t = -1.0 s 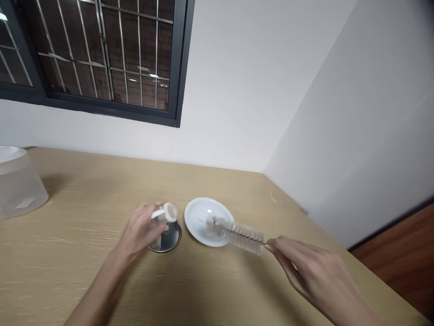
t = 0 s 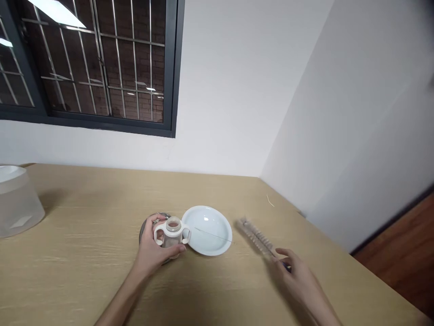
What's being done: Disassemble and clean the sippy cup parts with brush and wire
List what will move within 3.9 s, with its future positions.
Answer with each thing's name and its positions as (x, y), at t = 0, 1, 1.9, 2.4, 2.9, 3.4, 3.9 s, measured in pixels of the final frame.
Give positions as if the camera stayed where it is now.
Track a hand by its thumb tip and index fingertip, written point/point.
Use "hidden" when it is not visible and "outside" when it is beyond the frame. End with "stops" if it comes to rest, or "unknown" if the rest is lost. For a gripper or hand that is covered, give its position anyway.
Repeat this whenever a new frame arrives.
clear sippy cup with white handles: (172, 234) (179, 246) (178, 240) (167, 229) hidden hidden hidden
bottle brush with blue handle: (269, 251) (239, 256) stops
left hand: (182, 244)/(164, 220) (189, 262)/(175, 223) (185, 247)/(178, 222) (172, 232)/(172, 216) (202, 215)/(206, 217) (197, 212)/(205, 214) (188, 214)/(200, 211)
right hand: (273, 254)/(275, 250) (221, 250)/(229, 228) (205, 230)/(213, 209) (281, 209)/(271, 210) (269, 213)/(262, 213) stops

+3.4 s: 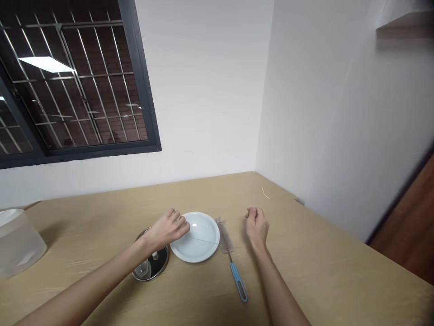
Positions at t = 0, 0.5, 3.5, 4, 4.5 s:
clear plastic pitcher with white lid: (17, 241) (17, 241) (49, 242) (95, 261) (94, 262)
left hand: (178, 223)/(186, 222) (171, 226)/(182, 221) (22, 249)/(11, 263) (41, 271)/(40, 290) (87, 319)/(81, 294)
right hand: (253, 208)/(248, 210) (252, 208)/(247, 208) (241, 213)/(241, 223) (238, 213)/(238, 223) (238, 211)/(237, 216)

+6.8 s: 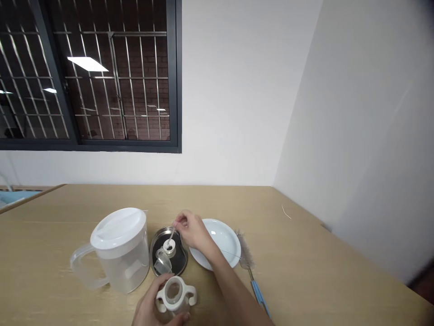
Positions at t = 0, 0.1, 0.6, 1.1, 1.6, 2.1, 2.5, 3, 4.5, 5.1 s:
clear sippy cup with white handles: (175, 298) (178, 290) (188, 244) (186, 254) (182, 250) (178, 246) (178, 249) (171, 241) (159, 242) (167, 247)
weighted straw with clear disc: (171, 236) (177, 232) (209, 209) (195, 220) (184, 232) (181, 237) (180, 239) (171, 232) (152, 236) (162, 240)
left hand: (180, 311)/(175, 279) (183, 302)/(178, 272) (194, 254)/(189, 231) (194, 267)/(187, 237) (190, 259)/(179, 231) (186, 250)/(175, 230) (184, 254)/(178, 235) (175, 245)/(164, 229) (163, 247)/(137, 234) (169, 258)/(147, 240)
right hand: (174, 223)/(175, 224) (181, 212)/(183, 213) (214, 195)/(217, 197) (198, 206)/(200, 201) (187, 234)/(179, 226) (188, 239)/(174, 234) (184, 240)/(175, 232) (187, 213)/(182, 218) unknown

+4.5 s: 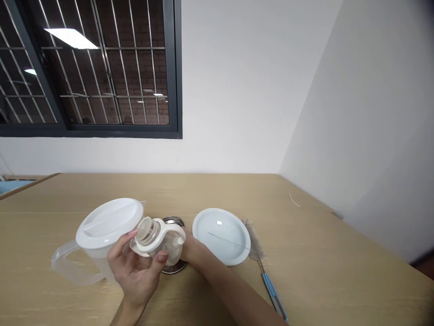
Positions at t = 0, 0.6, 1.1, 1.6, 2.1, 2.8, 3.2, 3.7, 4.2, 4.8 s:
clear sippy cup with white handles: (159, 241) (168, 246) (214, 280) stops
weighted straw with clear disc: (150, 234) (162, 238) (216, 271) (217, 275) (214, 269) stops
white screw ring: hidden hidden (220, 187) (223, 189) (208, 220) (200, 236) (201, 234) (194, 228) (187, 234) (187, 227)
clear silicone nipple: hidden (174, 221) (215, 186) (217, 187) (200, 220) (190, 239) (188, 242) (179, 235) (185, 234) (187, 228)
left hand: (164, 244)/(131, 232) (172, 256)/(144, 237) (215, 298)/(206, 259) (218, 305)/(209, 254) (188, 255)/(186, 239) (186, 248)/(188, 232) (187, 246)/(189, 235) (182, 243)/(175, 228) (188, 245)/(183, 226) (189, 250)/(180, 224)

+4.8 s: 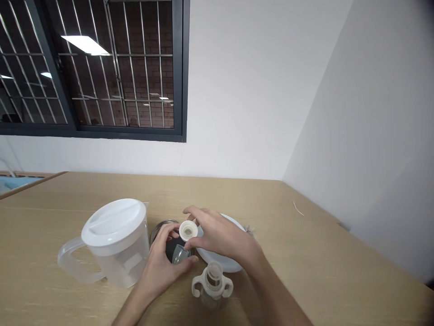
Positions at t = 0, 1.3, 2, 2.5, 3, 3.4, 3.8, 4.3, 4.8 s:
white screw ring: (189, 231) (181, 239) (184, 245) (180, 239) (182, 244) (183, 244) (180, 241) stops
clear silicone nipple: (189, 232) (181, 239) (184, 245) (180, 239) (182, 243) (183, 243) (180, 240) stops
left hand: (190, 254)/(182, 227) (182, 244)/(179, 230) (184, 249)/(182, 234) (185, 245)/(177, 230) (185, 248)/(180, 234) (184, 248)/(181, 234) (183, 247)/(177, 233) stops
right hand: (188, 246)/(183, 216) (183, 241)/(188, 238) (182, 243)/(191, 239) (185, 233)/(186, 231) (180, 242)/(189, 234) (179, 244)/(188, 234) (178, 243)/(184, 231) stops

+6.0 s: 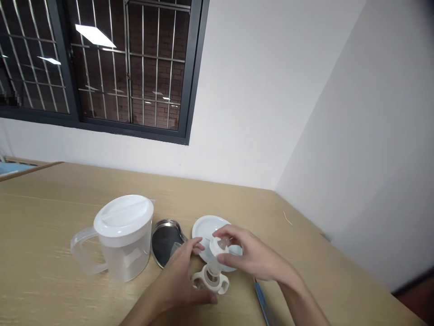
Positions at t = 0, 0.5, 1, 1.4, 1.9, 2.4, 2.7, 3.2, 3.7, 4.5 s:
white screw ring: (218, 247) (213, 273) (213, 277) (213, 278) (210, 275) (210, 279) (208, 272) (209, 275) (211, 273) (208, 271)
clear silicone nipple: (224, 243) (217, 268) (215, 271) (215, 273) hidden hidden hidden hidden (213, 270) hidden
left hand: (211, 297)/(200, 239) (218, 307)/(209, 270) (215, 304)/(209, 272) (215, 304)/(208, 273) (214, 305)/(209, 272) (214, 304)/(209, 270) (213, 302)/(206, 270) (213, 301)/(207, 268) (211, 300)/(205, 266) (209, 296)/(205, 267)
right hand: (218, 257)/(214, 238) (219, 294)/(209, 266) (226, 283)/(202, 278) (227, 281)/(200, 281) (203, 271)/(219, 274) (220, 287)/(207, 278) (207, 283)/(218, 280) (216, 286)/(212, 277) (211, 294)/(215, 270) (206, 286)/(216, 278)

